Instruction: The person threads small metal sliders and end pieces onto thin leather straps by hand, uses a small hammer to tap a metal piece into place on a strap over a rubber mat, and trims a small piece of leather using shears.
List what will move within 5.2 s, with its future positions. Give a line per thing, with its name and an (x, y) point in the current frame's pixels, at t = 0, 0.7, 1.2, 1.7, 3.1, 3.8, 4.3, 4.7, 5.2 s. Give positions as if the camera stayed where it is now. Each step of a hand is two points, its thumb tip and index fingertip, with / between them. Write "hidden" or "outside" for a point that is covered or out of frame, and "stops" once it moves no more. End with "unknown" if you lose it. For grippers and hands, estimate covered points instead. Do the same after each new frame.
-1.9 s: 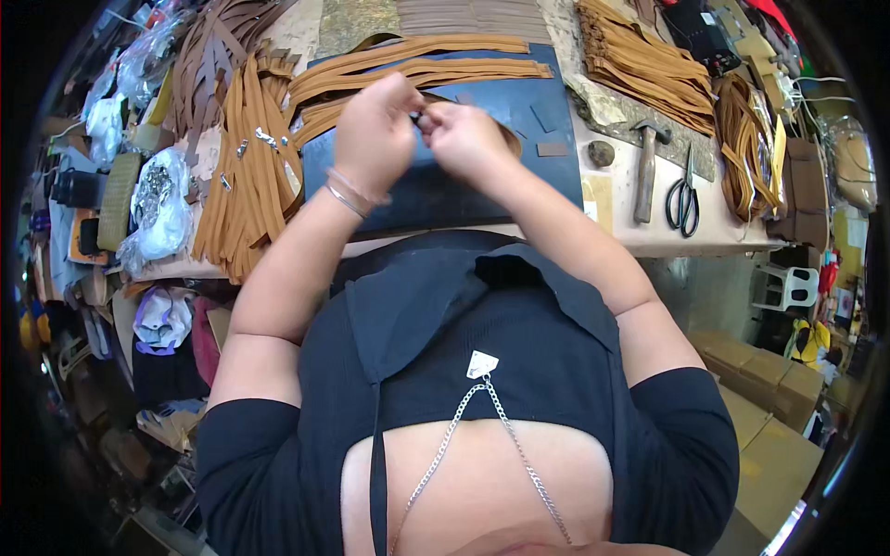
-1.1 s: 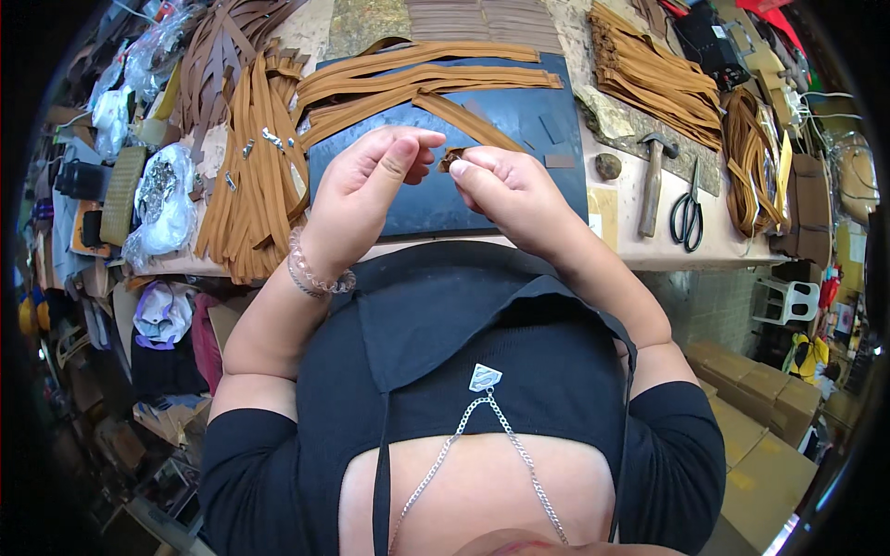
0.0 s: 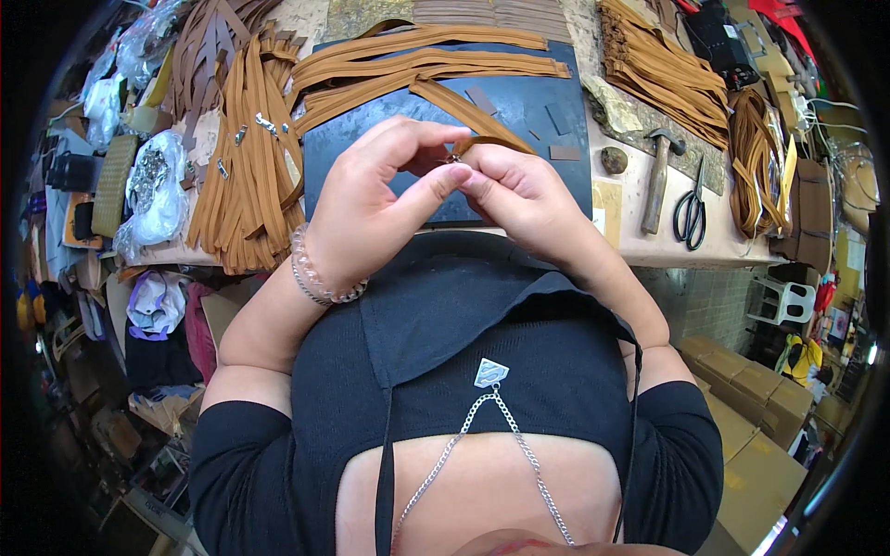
tan zipper strip: (503, 138) (523, 144) (522, 146) (526, 144) (477, 140) (496, 126) (527, 154) (520, 145) (518, 151)
small metal zipper slider: (453, 158) hidden hidden (439, 139) (471, 173) hidden hidden hidden hidden
left hand: (452, 168)/(458, 148) (434, 147)/(454, 141) (426, 154)/(440, 146) (427, 136)/(433, 136) (455, 183)/(461, 165) (449, 147)/(460, 140) (429, 143)/(439, 141) (428, 142)/(437, 137) (417, 147)/(436, 143)
right hand: (457, 177)/(461, 205) (456, 149)/(444, 161) (443, 151)/(439, 170) (436, 142)/(448, 153) (471, 180)/(457, 202) (461, 149)/(448, 155) (443, 154)/(445, 170) (449, 151)/(452, 173) (444, 157)/(454, 185)

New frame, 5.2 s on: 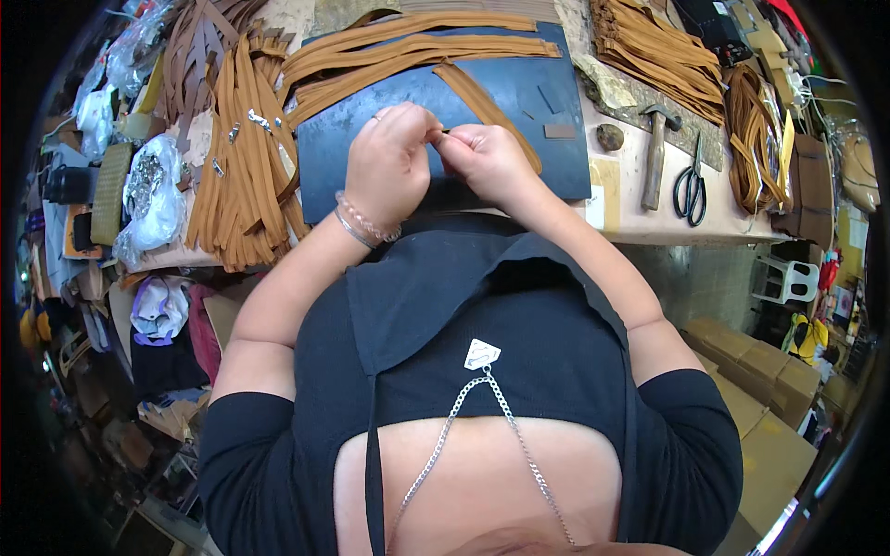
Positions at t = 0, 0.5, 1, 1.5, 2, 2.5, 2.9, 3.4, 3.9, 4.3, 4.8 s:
tan zipper strip: (512, 132) (518, 148) (497, 126) (465, 120) (448, 130) (499, 158) (477, 173) (452, 123) (461, 124) (461, 128) (472, 122)
small metal zipper slider: hidden hidden (419, 145) (432, 181) (425, 174) (417, 167) (400, 154) (447, 155) (469, 155) (471, 157) hidden
left hand: (410, 133)/(429, 129) (407, 147)/(422, 145) (407, 132)/(409, 134) (421, 161)/(423, 164) (435, 174)/(439, 174) (388, 135)/(394, 140) (381, 117)/(390, 123) (434, 134)/(440, 132) (453, 170)/(458, 143) (447, 168)/(453, 153) (439, 153)/(452, 140)
right hand: (438, 142)/(449, 170) (431, 155)/(445, 186) (448, 161)/(457, 191) (450, 181)/(442, 174) (433, 194)/(440, 177) (540, 119)/(523, 143) (488, 245)/(476, 231) (445, 168)/(467, 188) (467, 164)/(466, 193) (468, 168)/(457, 191) (459, 166)/(467, 171)

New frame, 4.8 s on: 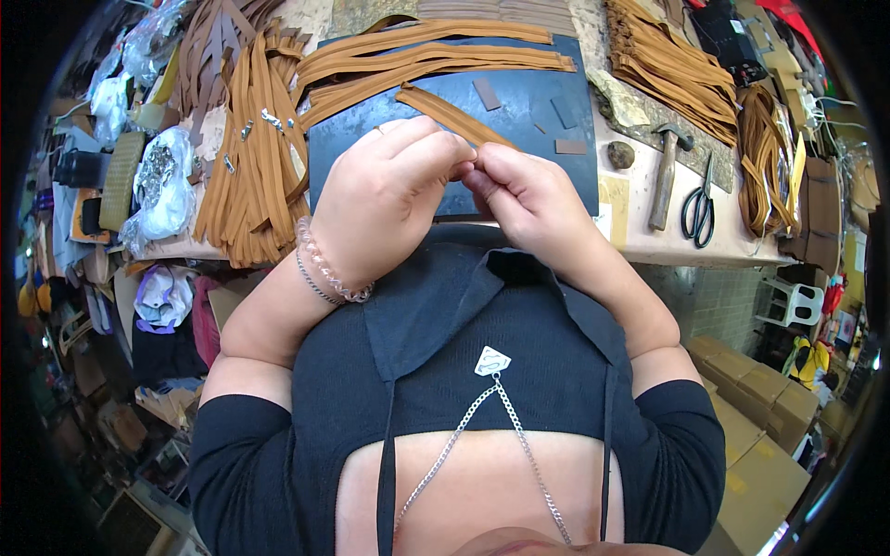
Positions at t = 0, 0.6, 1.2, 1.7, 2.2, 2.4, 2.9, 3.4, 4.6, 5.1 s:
tan zipper strip: (480, 133) (479, 126) (530, 123) (535, 131) (538, 145) (540, 148) (538, 155) (510, 102) (472, 125) (462, 134)
small metal zipper slider: hidden hidden hidden hidden hidden hidden hidden (444, 177) (461, 186) (467, 173)
left hand: (445, 163)/(459, 151) (455, 164)/(461, 147) (452, 132)/(453, 127) (437, 139)/(440, 144) (440, 135)/(439, 140) (435, 137)/(434, 143) (430, 132)/(429, 137) (436, 156)/(439, 162) (445, 186)/(445, 169) (433, 164)/(449, 161)
right hand: (465, 177)/(474, 183) (467, 170)/(464, 168) (459, 134)/(444, 132) (457, 145)/(447, 144) (465, 145)/(453, 148) (456, 146)/(450, 148) (461, 156)/(447, 157) (467, 170)/(458, 153) (461, 206)/(483, 186) (468, 200)/(481, 186)

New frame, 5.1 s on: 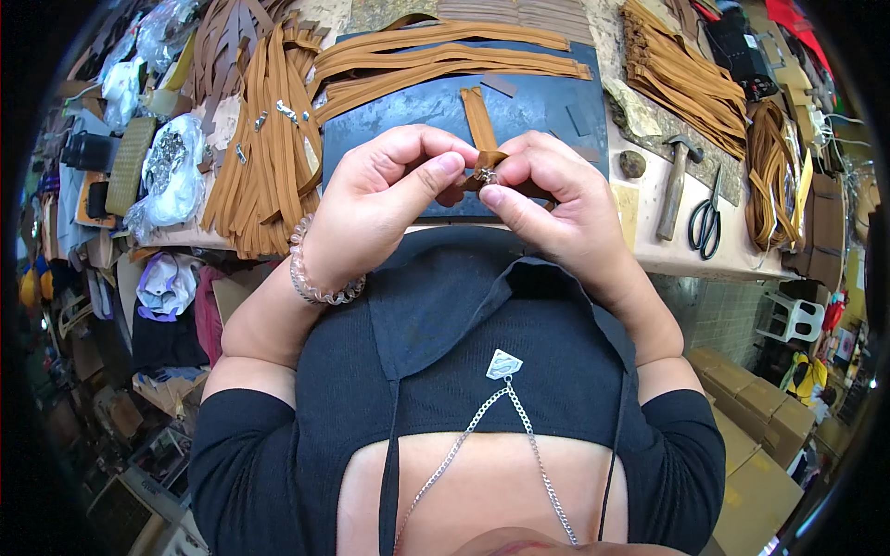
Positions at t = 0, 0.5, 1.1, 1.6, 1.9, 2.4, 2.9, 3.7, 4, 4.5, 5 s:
tan zipper strip: (484, 136) (482, 129) (467, 116) (470, 118) (464, 136) (434, 133) (456, 185) (372, 169) (386, 161) stops
small metal zipper slider: (485, 175) (477, 165) (468, 155) (470, 150) (472, 163) (469, 161) (436, 153) (360, 138) stops
small brown leather tab: (587, 154) (587, 154) (587, 154) (587, 154) (587, 154) (587, 154) (587, 154) (575, 162) (521, 164) (515, 166) (536, 151)
left hand: (454, 164)/(469, 162) (460, 174)/(472, 165) (450, 147)/(453, 145) (439, 132)/(443, 138) (452, 125)/(459, 117) (301, 66)/(321, 59) (431, 206)/(424, 195) (465, 189)/(483, 178) (479, 184)/(504, 169) stops
right hand: (487, 202)/(499, 188) (474, 186)/(483, 182) (464, 175)/(480, 183) (467, 175)/(479, 182) (473, 183)/(480, 198) (465, 186)/(478, 202) (504, 164)/(497, 149) (573, 162)/(580, 156) (524, 165)/(529, 161) (517, 166)/(529, 167) (534, 155)/(542, 154)

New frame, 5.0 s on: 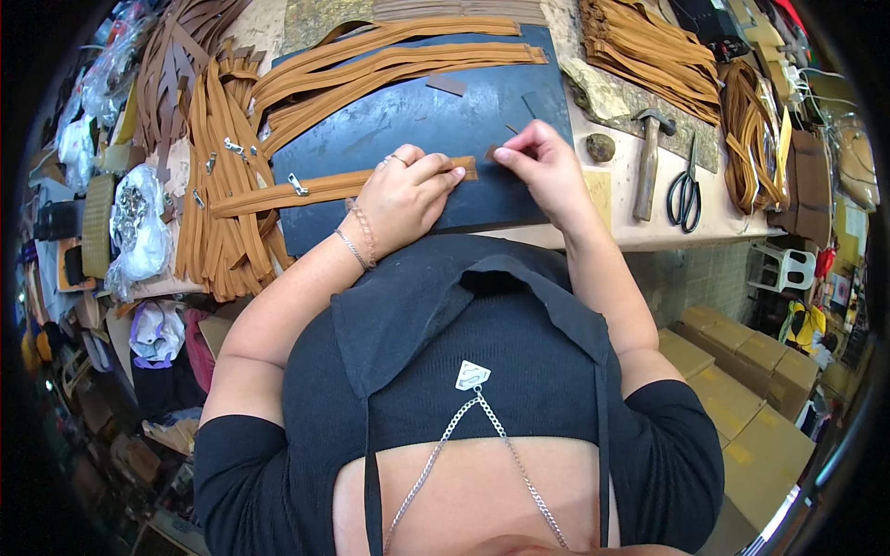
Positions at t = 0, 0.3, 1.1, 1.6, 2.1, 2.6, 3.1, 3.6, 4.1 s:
small brown leather tab: (494, 153) (481, 156) (469, 156) (463, 157) (466, 173) stops
right hand: (493, 154)/(503, 151) (483, 156)/(482, 141) (473, 155)/(479, 152) (470, 157)/(481, 147) (475, 186)/(478, 178) (467, 177)/(476, 172) (468, 175)/(469, 167) (479, 187)/(469, 177) (476, 174)/(472, 159)

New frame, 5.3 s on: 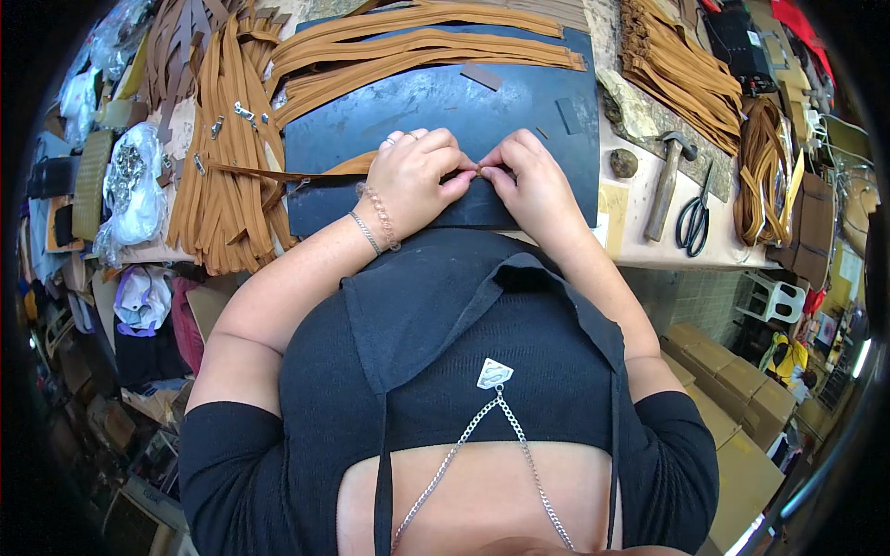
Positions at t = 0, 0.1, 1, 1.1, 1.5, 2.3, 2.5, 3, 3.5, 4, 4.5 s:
tan zipper strip: (345, 168) (347, 168) (344, 167) (345, 167) (346, 166) (352, 170) (353, 168) (356, 167) (346, 166) (228, 162) (235, 143)
small brown leather tab: (478, 171) (478, 170) (479, 168) (479, 168) (478, 168) (498, 178) (497, 178) (497, 178) (485, 178) hidden hidden
small wooden-handled hammer: (665, 182) (665, 182) (665, 182) (665, 182) (665, 182) (667, 170) (675, 172) (568, 191) (541, 203) (673, 172) (669, 175)
left hand: (465, 177)/(462, 169) (464, 176)/(464, 168) (464, 176)/(463, 169) (463, 177)/(463, 169) (467, 176)/(463, 170) (470, 185)/(485, 176) (466, 175)/(476, 163) (467, 171)/(460, 157) (470, 176)/(467, 160) (156, 201)/(169, 178) (201, 46)/(190, 33)
right hand: (489, 172)/(492, 166) (488, 169)/(492, 162) (495, 170)/(496, 163) (493, 172)/(495, 165) (486, 177)/(489, 172) (662, 184)/(690, 164) (636, 202)/(658, 178) (550, 242)/(557, 223) (543, 232)/(557, 221) (654, 200)/(679, 178) (658, 181)/(673, 160)

